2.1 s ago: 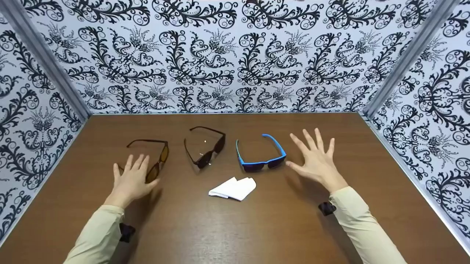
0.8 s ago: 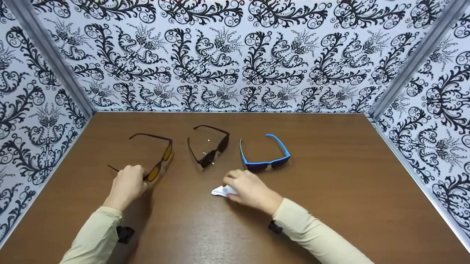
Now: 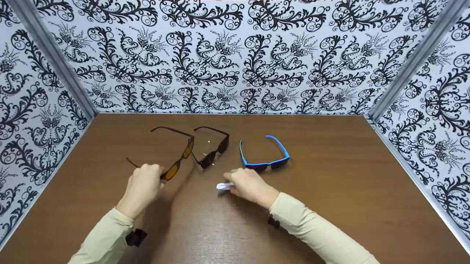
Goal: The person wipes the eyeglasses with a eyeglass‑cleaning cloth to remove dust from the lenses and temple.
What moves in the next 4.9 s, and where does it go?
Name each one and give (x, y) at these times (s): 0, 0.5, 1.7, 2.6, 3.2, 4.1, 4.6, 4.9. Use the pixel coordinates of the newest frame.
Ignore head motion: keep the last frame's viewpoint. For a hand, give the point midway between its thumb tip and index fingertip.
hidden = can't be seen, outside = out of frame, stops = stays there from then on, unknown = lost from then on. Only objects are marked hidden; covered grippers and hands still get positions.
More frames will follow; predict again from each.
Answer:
brown glasses with amber lenses: (181, 158) (199, 161) (235, 146) (243, 147) (242, 149) (243, 152) stops
white cleaning cloth: (228, 187) (243, 171) (241, 161) (233, 169) (242, 160) (241, 172) (247, 171) (236, 175)
left hand: (164, 182) (180, 183) (222, 173) (229, 175) (228, 178) (228, 180) (228, 182) (232, 181)
right hand: (231, 187) (241, 171) (241, 155) (233, 169) (240, 160) (239, 170) (244, 165) (234, 174)

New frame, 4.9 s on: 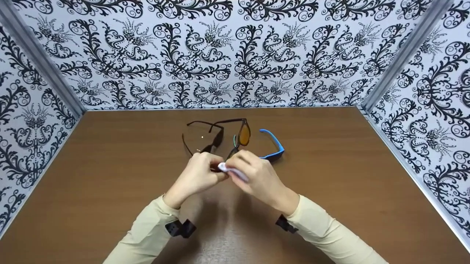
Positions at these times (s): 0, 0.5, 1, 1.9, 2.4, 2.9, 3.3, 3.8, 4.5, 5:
brown glasses with amber lenses: (237, 147) (236, 150) (238, 158) (241, 163) stops
white cleaning cloth: (231, 171) (244, 171) (264, 163) (257, 167) (254, 160) (261, 157) (254, 161) (260, 159) (262, 165) (266, 171)
left hand: (226, 177) (222, 180) (219, 186) (221, 191) (226, 190) (226, 192) (226, 191) (225, 195) stops
right hand: (228, 170) (242, 164) (264, 147) (257, 157) (253, 157) (261, 147) (252, 159) (260, 149) (263, 154) (268, 157)

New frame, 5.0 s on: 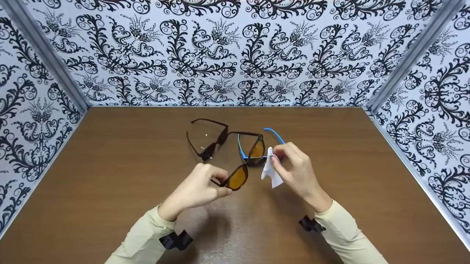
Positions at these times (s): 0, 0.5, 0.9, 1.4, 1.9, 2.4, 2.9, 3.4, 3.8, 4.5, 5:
brown glasses with amber lenses: (247, 162) (244, 155) (234, 142) (239, 141) (235, 135) (239, 141) (247, 144) (250, 148) (248, 146) (250, 152) (250, 150)
white cleaning cloth: (271, 170) (270, 174) (267, 180) (256, 182) (247, 183) (240, 167) (245, 163) (245, 158) (240, 153) (234, 163) (231, 163)
left hand: (228, 194) (229, 182) (223, 164) (218, 158) (220, 161) (228, 166) (233, 170) (232, 167) (238, 180) (237, 178) (240, 176)
right hand: (273, 157) (273, 160) (268, 165) (257, 171) (248, 169) (244, 159) (247, 156) (247, 155) (246, 154) (239, 164) (234, 166)

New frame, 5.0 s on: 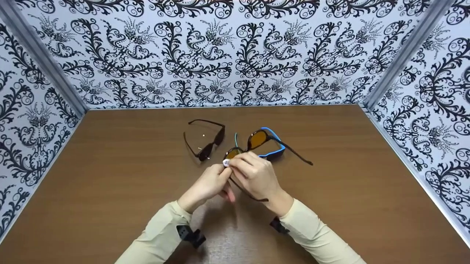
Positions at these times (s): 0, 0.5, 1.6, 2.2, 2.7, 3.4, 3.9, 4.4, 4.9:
brown glasses with amber lenses: (246, 149) (249, 153) (251, 153) (249, 157) (247, 158) stops
white cleaning cloth: (227, 163) (238, 160) (231, 167) (244, 166) (261, 162) (258, 167) (267, 159) (260, 169) (263, 159)
left hand: (237, 175) (237, 182) (242, 180) (235, 184) (231, 183) (234, 184) (234, 187) stops
right hand: (230, 166) (242, 161) (236, 168) (247, 163) (264, 154) (259, 157) (271, 150) (262, 158) (269, 153)

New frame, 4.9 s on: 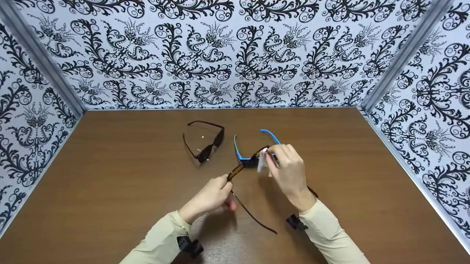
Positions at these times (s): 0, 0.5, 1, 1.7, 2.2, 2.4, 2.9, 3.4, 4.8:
brown glasses with amber lenses: (248, 162) (249, 163) (249, 163) (247, 163) (243, 156) (240, 155) (228, 153) (225, 148) (244, 162)
white cleaning cloth: (262, 161) (262, 171) (263, 161) (267, 159) (258, 173) (259, 173) (289, 158) (284, 176) (275, 160)
left hand: (235, 190) (235, 191) (235, 191) (234, 190) (230, 182) (226, 180) (213, 177) (210, 173) (229, 186)
right hand: (269, 155) (263, 162) (267, 155) (273, 153) (267, 162) (269, 162) (298, 145) (292, 166) (282, 150)

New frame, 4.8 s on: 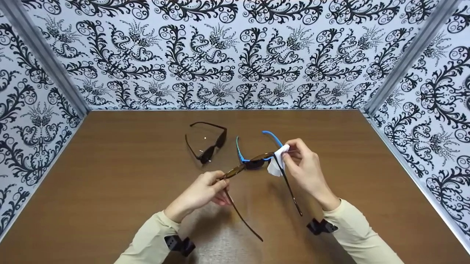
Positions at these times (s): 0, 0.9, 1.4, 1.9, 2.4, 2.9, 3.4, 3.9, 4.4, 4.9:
brown glasses with amber lenses: (247, 164) (238, 156) (227, 145) (224, 143) (224, 143) (223, 144) (231, 149) (241, 157) (248, 167) (248, 166)
white cleaning cloth: (278, 162) (277, 170) (280, 177) (281, 182) (280, 188) (275, 190) (273, 187) (273, 180) (272, 172) (272, 178)
left hand: (231, 188) (225, 178) (214, 169) (211, 166) (210, 167) (210, 169) (217, 173) (227, 180) (232, 188) (230, 186)
right hand: (285, 152) (282, 163) (284, 171) (286, 177) (285, 181) (281, 182) (283, 176) (281, 170) (281, 164) (282, 170)

